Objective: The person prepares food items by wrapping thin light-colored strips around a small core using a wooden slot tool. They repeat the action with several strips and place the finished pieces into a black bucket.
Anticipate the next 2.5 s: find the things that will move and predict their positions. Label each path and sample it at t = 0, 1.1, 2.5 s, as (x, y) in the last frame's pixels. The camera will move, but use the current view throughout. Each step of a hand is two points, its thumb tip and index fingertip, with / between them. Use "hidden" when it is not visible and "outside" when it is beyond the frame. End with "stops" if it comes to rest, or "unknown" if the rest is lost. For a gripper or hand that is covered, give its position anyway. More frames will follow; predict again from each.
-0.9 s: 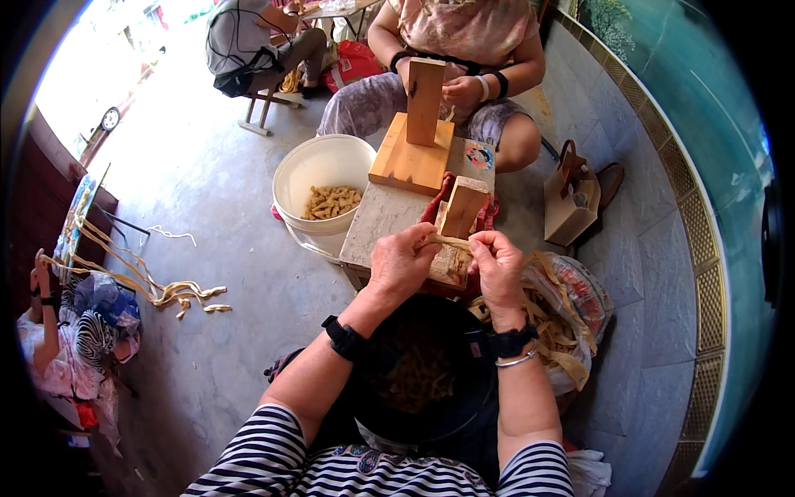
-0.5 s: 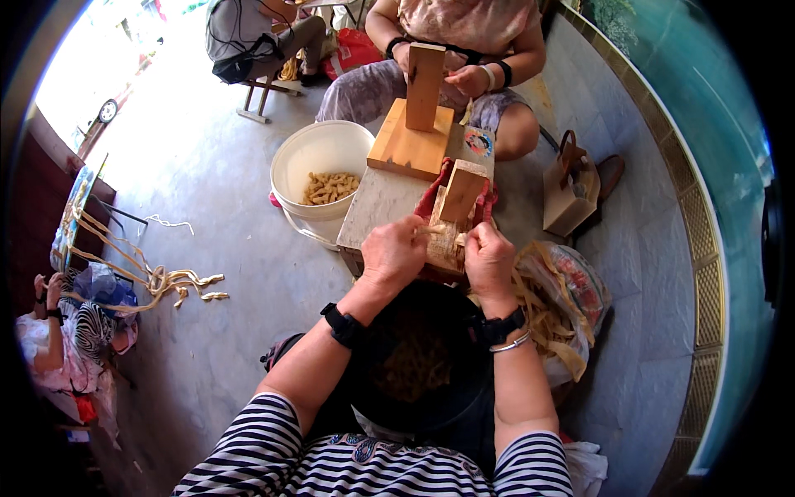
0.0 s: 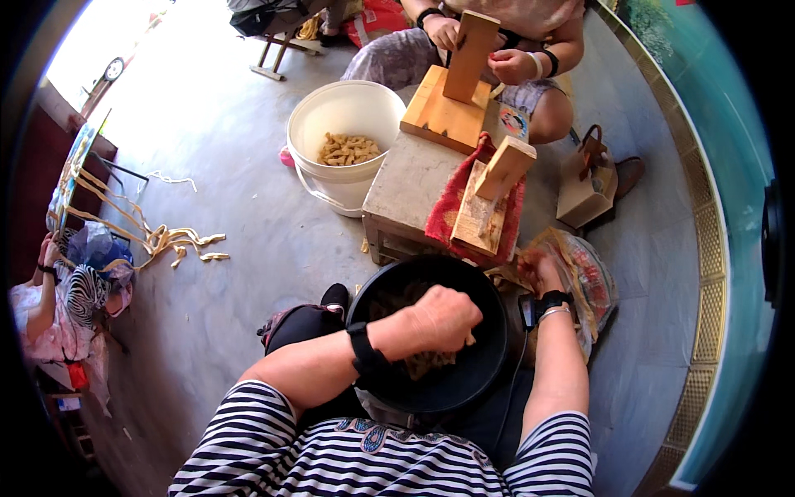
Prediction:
left hand: (460, 328)/(460, 324) (455, 356)/(465, 339) (554, 268)/(595, 264)
right hand: (526, 252)/(523, 246) (556, 345)/(561, 340) (602, 372)/(606, 352)

